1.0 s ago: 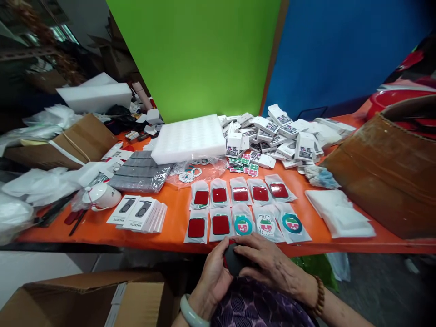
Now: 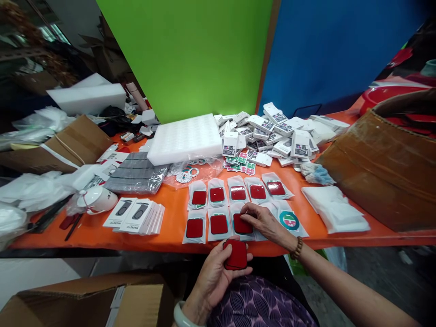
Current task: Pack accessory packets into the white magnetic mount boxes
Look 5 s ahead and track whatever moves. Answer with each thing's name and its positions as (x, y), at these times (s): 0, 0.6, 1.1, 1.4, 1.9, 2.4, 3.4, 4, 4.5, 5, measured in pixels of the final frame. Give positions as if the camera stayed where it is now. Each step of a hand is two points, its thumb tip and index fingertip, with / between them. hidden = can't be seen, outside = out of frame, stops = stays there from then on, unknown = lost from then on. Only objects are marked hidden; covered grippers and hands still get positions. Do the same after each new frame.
red adhesive pad: (235, 254) (243, 245) (265, 221) (277, 217) stops
red adhesive pad: hidden (236, 255) (246, 253) (249, 246) (293, 220) (302, 216) stops
white magnetic mount box: (300, 144) (300, 144) (300, 144) (300, 144) (300, 144) (300, 144) (300, 144) (300, 144) (300, 144) (260, 179)
left hand: (233, 244)/(238, 239) (240, 239)/(241, 236) (246, 239)/(249, 241) (248, 235)/(250, 234) (244, 232)/(247, 233) (207, 231)/(204, 228) (203, 217)/(195, 201) (226, 206)/(221, 191) unknown
right hand: (242, 216)/(243, 218) (247, 239)/(247, 237) (267, 217)/(267, 217) (270, 219)/(268, 215) (298, 218)/(296, 214) (299, 217)/(296, 211) (252, 226)/(247, 209) (266, 220)/(259, 205) (289, 154)/(293, 144) unknown

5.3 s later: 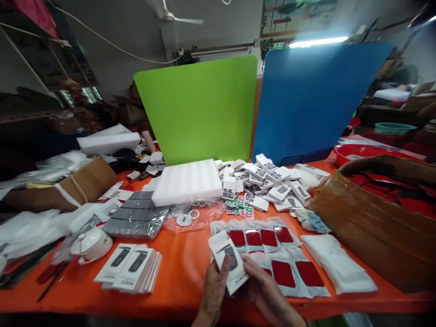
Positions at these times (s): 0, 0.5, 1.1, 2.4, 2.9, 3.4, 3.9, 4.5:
accessory packet with red pad: (236, 236) (219, 241) (205, 243) (213, 278) (222, 293) (223, 297) (230, 318) outside
white magnetic mount box: (229, 263) (197, 305) (192, 311) outside outside outside outside outside
left hand: (229, 255)/(230, 253) (194, 285)/(200, 288) (180, 290)/(197, 296) (205, 303)/(229, 312) (221, 319)/(246, 325) (223, 326)/(247, 319) outside outside/(240, 325)
right hand: (245, 263)/(233, 261) (227, 230)/(226, 231) (212, 226)/(216, 229) (226, 262)/(217, 253) (229, 275)/(218, 271) (235, 285)/(229, 271) (242, 323)/(232, 301) outside

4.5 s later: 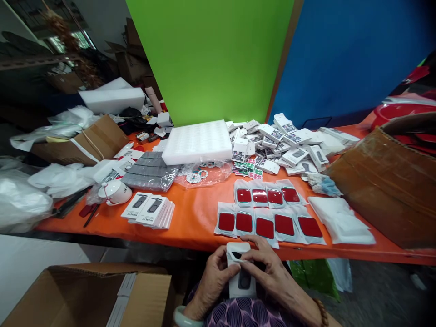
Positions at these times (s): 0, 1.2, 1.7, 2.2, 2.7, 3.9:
white magnetic mount box: (242, 274) (242, 276) (242, 280) (241, 277) (239, 277) (187, 215)
left hand: (241, 267)/(240, 253) (235, 253)/(229, 253) (237, 266)/(236, 265) (234, 250)/(233, 254) (234, 261)/(232, 263) (192, 213)/(188, 204)
right hand: (243, 263)/(241, 267) (243, 254)/(249, 258) (245, 266)/(246, 270) (240, 249)/(245, 256) (239, 262)/(242, 265) (238, 153)/(242, 151)

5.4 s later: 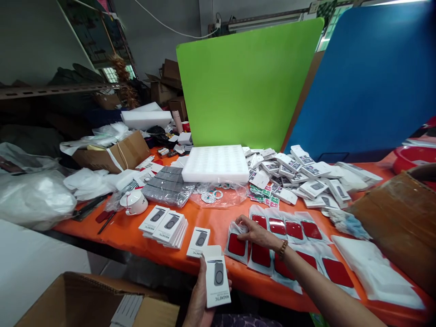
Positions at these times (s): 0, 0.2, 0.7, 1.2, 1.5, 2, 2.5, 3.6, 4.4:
accessory packet with red pad: (237, 243) (239, 238) (251, 257) (256, 287) (256, 291) (260, 292) hidden hidden hidden
white magnetic mount box: (217, 276) (219, 278) (258, 303) (268, 320) (266, 321) (267, 325) (267, 325) (258, 318) (258, 300)
left hand: (205, 258)/(221, 263) (205, 258)/(224, 264) (248, 292)/(262, 290) (274, 326)/(278, 304) outside/(273, 305) (256, 295)/(254, 295) (260, 293)/(257, 297) (261, 301)/(256, 296) (258, 306)/(250, 271)
right hand: (239, 235)/(239, 229) (242, 232)/(237, 221) (254, 250)/(239, 234) (264, 296)/(252, 292) (268, 302)/(263, 296) (269, 300)/(266, 289) (269, 292)/(273, 307) (262, 298)/(264, 306) (264, 289)/(261, 292)

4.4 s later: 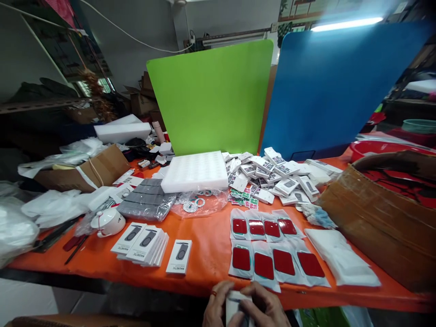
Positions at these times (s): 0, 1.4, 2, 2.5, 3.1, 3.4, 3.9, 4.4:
accessory packet with red pad: (239, 224) (239, 224) (239, 225) (232, 226) (236, 266) (240, 288) (237, 299) (236, 300)
white magnetic mount box: (238, 310) (178, 257) stops
white magnetic mount box: (240, 182) (227, 274) (209, 300) (211, 299) (239, 319) outside outside outside
left hand: (240, 316)/(231, 280) (234, 281)/(228, 250) (208, 286)/(221, 297) (210, 280)/(218, 288) (238, 317)/(251, 298) outside/(258, 320) outside/(260, 311) (233, 312)/(228, 296)
right hand: (240, 296)/(240, 300) (228, 244)/(231, 254) (234, 211)/(238, 214) (229, 218)/(226, 212) (231, 260)/(221, 250) (238, 282)/(231, 273) (244, 310)/(234, 296) (240, 298)/(244, 317)

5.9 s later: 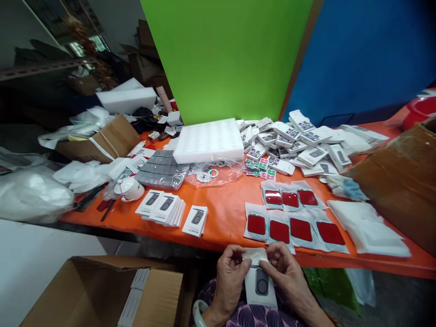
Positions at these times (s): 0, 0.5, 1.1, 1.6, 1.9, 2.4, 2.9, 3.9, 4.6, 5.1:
accessory packet with red pad: (256, 223) (256, 223) (256, 223) (256, 223) (256, 223) (256, 223) (256, 223) (249, 221) (256, 239) (258, 251)
white magnetic mount box: (260, 282) (261, 289) (257, 283) (222, 229) (198, 216) (195, 219) stops
white magnetic mount box: (285, 167) (285, 167) (285, 167) (285, 167) (285, 167) (284, 156) (242, 257) (236, 258) (259, 278) (261, 282)
left hand: (251, 258)/(248, 253) (255, 266)/(253, 265) (253, 267)/(250, 268) (226, 232)/(216, 211) (201, 219)/(194, 203) (217, 216)/(205, 199) (253, 254)/(249, 251) (244, 257)/(240, 248) (270, 285)/(270, 269) (273, 295)/(271, 273)
right hand: (261, 259)/(264, 258) (259, 267)/(261, 273) (258, 265)/(258, 270) (245, 209)/(243, 202) (292, 172)/(283, 162) (296, 151)/(290, 153) (247, 211)/(243, 210) (248, 214)/(245, 204) (256, 232)/(248, 224) (262, 247)/(253, 240)

